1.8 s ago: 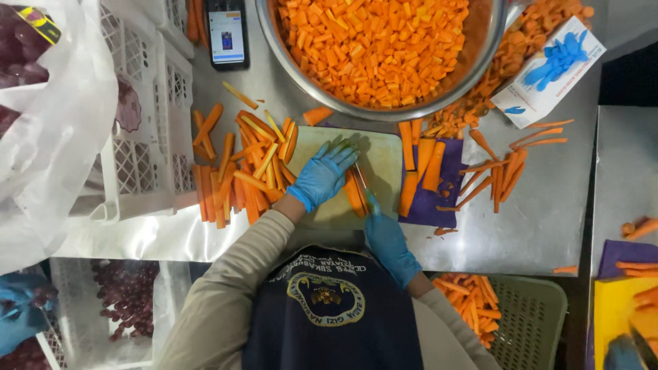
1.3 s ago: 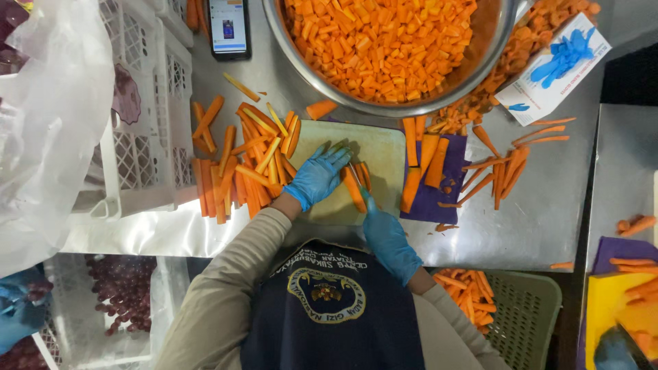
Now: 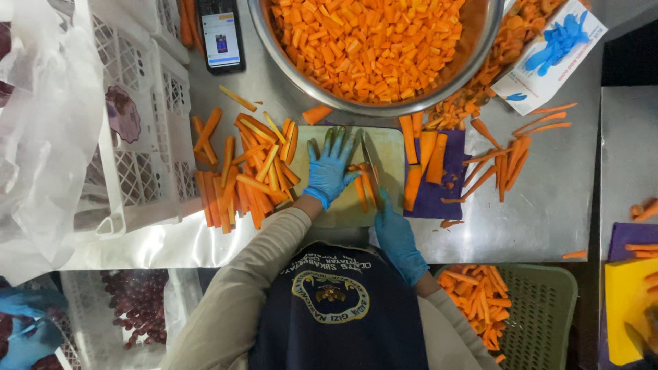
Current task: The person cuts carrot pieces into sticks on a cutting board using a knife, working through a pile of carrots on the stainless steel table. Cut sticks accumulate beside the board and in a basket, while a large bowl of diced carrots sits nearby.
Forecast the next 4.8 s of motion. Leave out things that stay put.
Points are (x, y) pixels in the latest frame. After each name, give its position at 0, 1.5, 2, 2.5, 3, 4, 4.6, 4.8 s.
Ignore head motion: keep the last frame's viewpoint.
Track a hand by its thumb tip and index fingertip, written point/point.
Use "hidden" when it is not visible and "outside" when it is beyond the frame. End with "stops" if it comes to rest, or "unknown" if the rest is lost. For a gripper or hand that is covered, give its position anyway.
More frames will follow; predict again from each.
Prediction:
kitchen knife: (374, 173) (357, 178) (394, 157) (370, 171) (366, 187) (368, 182) (390, 178) (383, 175)
split carrot piece: (364, 188) (351, 183) (366, 180) (364, 185) (361, 185) (363, 180) (367, 183) (371, 173)
left hand: (360, 174)/(350, 135) (341, 185)/(338, 144) (364, 191)/(371, 172) (358, 193)/(356, 166) (349, 179)/(353, 152) (368, 187)/(355, 148) (360, 193)/(364, 175) (351, 191)/(356, 174)
right hand: (379, 214)/(384, 188) (367, 211)/(371, 184) (395, 189)/(404, 162) (377, 210)/(380, 185) (374, 219)/(376, 190) (371, 215)/(376, 191) (393, 210)/(401, 184) (388, 212)/(393, 188)

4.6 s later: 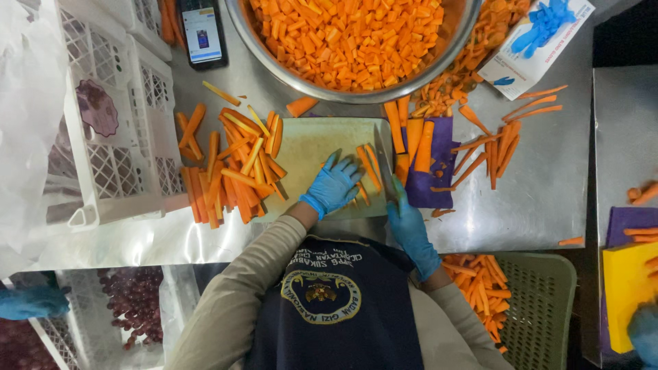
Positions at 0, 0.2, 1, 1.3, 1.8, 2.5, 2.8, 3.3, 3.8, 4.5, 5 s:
kitchen knife: (386, 173) (379, 171) (370, 174) (370, 176) (369, 175) (395, 172) (398, 165) (432, 167) (387, 163) (366, 163) (365, 164)
split carrot piece: (363, 179) (367, 169) (365, 177) (365, 178) (363, 176) (327, 193) (294, 187) (293, 164) stops
thick peeled carrot piece: (402, 171) (402, 171) (402, 171) (402, 171) (402, 171) (402, 171) (402, 171) (399, 179) (360, 171) stops
left hand: (356, 189)/(360, 171) (347, 187)/(352, 170) (350, 175)/(360, 148) (352, 175)/(361, 149) (357, 183)/(361, 147) (315, 201)/(331, 180) (284, 183)/(302, 170) (386, 182)/(398, 182) (356, 180)/(353, 160) (359, 175)/(357, 155) (363, 177)/(356, 169)
right hand: (390, 205)/(397, 179) (385, 208)/(390, 183) (387, 209)/(380, 181) (386, 209)/(379, 181) (377, 202)/(381, 177) (392, 204)/(406, 183) (392, 198)/(408, 177) (420, 195)/(443, 175) (393, 197)/(398, 179) (384, 203)/(386, 186) (382, 207)/(385, 186)

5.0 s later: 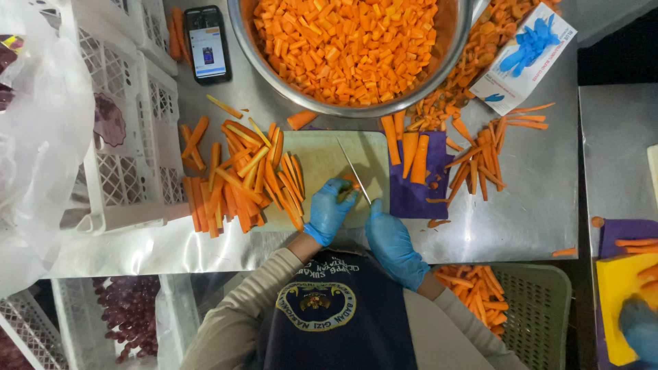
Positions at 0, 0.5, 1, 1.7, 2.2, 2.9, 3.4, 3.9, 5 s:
kitchen knife: (358, 180) (352, 182) (346, 177) (340, 167) (356, 168) (350, 160) (349, 165) (341, 172) (337, 166)
thick peeled carrot piece: (351, 188) (352, 188) (352, 189) (358, 188) (331, 171) (333, 169) (334, 171) (334, 178) (328, 172)
left hand: (356, 193)/(349, 184) (355, 199)/(343, 184) (353, 200)/(341, 186) (353, 197)/(354, 180) (336, 175)/(313, 144) (342, 178)/(325, 147) (342, 182)/(326, 150) (333, 182)/(329, 144) (313, 169)/(328, 138)
right hand: (374, 222)/(378, 201) (368, 220)/(374, 203) (362, 213)/(365, 202) (347, 196)/(348, 192) (366, 199)/(371, 180) (365, 196)/(362, 169) (365, 199)/(364, 173) (356, 197)/(350, 172) (354, 195)/(346, 169)

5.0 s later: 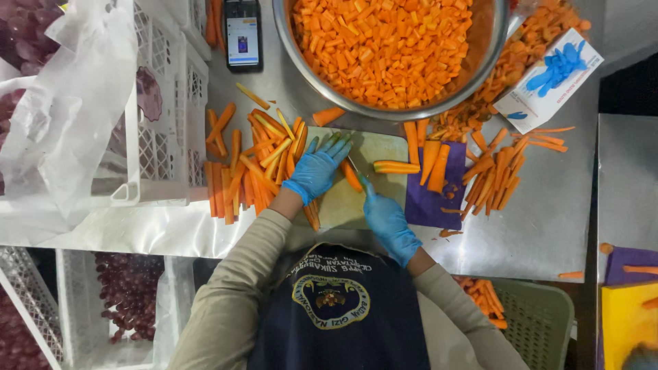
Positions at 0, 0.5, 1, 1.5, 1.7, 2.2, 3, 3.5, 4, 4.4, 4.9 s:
kitchen knife: (356, 171) (355, 170) (355, 174) (355, 176) (354, 177) (354, 178) (354, 166) (414, 175) (408, 191) (370, 178) (374, 176)
thick peeled carrot piece: (351, 175) (352, 177) (351, 179) (350, 179) (350, 179) (349, 178) (348, 176) (310, 179) (311, 166) stops
carrot half with yellow core: (397, 168) (397, 168) (397, 168) (397, 168) (397, 168) (397, 168) (397, 168) (397, 168) (379, 155) (364, 178) (367, 178)
left hand: (332, 171)/(350, 142) (333, 176)/(346, 147) (332, 181)/(348, 151) (340, 180)/(352, 150) (337, 181)/(350, 151) (334, 182)/(347, 151) (353, 186)/(339, 147) (326, 190)/(323, 176) (379, 168)/(376, 148) (358, 215)/(346, 180) (353, 197)/(348, 166)
right hand: (369, 200)/(364, 175) (374, 204)/(365, 178) (373, 211)/(370, 187) (367, 213)/(368, 188) (366, 214)/(366, 187) (369, 209)/(366, 185) (358, 194)/(363, 170) (410, 209)/(425, 186) (404, 223)/(418, 197) (376, 216)/(383, 191) (382, 218)/(385, 189)

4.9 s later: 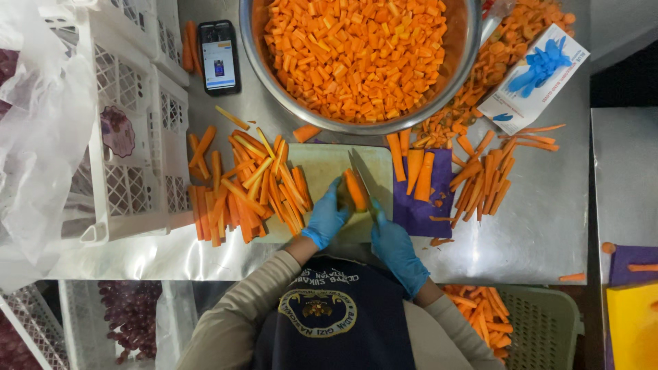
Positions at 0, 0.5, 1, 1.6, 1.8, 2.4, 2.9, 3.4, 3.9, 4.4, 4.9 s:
kitchen knife: (366, 185) (362, 190) (362, 189) (364, 193) (365, 192) (362, 193) (414, 202) (430, 205) (437, 215) (450, 202) (381, 185)
carrot half with yellow core: (355, 190) (356, 194) (356, 191) (358, 192) (358, 192) (356, 190) (348, 180) (308, 181) stops
thick peeled carrot piece: (425, 177) (425, 177) (425, 177) (425, 177) (425, 177) (425, 177) (425, 177) (425, 177) (431, 173) (430, 187) (364, 195)
left hand: (346, 208)/(339, 177) (346, 186)/(358, 163) (345, 186)/(358, 160) (339, 184)/(353, 162) (341, 186)/(356, 164) (344, 189)/(355, 162) (354, 210)/(367, 193) (342, 199)/(357, 182) (417, 188)/(430, 164) (412, 190)/(429, 165) (364, 199)/(359, 183)
right hand: (377, 227)/(378, 198) (380, 223)/(375, 199) (366, 220)/(370, 196) (371, 224)/(374, 201) (372, 227)/(375, 203) (362, 220)/(370, 195) (403, 231)/(422, 208) (417, 234)/(439, 217) (421, 243)/(446, 226) (430, 235)/(458, 215) (388, 226)/(398, 196)

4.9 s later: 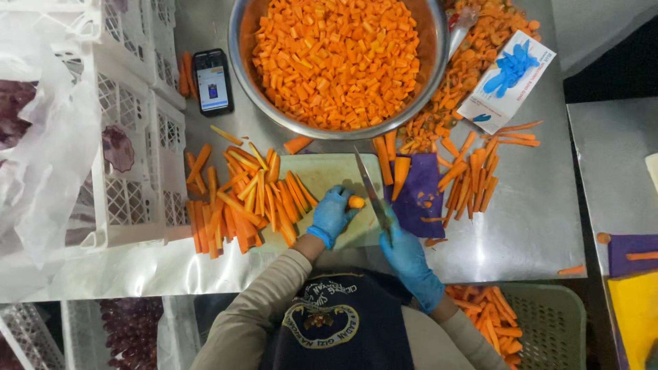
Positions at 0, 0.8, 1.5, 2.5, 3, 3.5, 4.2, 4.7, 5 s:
kitchen knife: (372, 193) (365, 200) (365, 206) (350, 205) (341, 193) (350, 204) (349, 204) (350, 208) (349, 209)
thick peeled carrot piece: (356, 202) (354, 204) (355, 199) (354, 208) (342, 197) (339, 206) (343, 208) stops
left hand: (358, 210)/(352, 193) (357, 211)/(353, 197) (361, 198)/(362, 182) (350, 211)/(350, 189) (341, 201)/(331, 183) (343, 221)/(326, 188) (327, 200)/(339, 175) (333, 203)/(341, 179) (333, 203)/(341, 176)
right hand: (383, 233)/(389, 203) (382, 241)/(386, 224) (381, 243)/(380, 235) (361, 226)/(363, 223) (355, 219)/(357, 210) (361, 239)/(364, 215) (364, 248)/(361, 218) (370, 242)/(365, 216) (359, 241)/(356, 216)

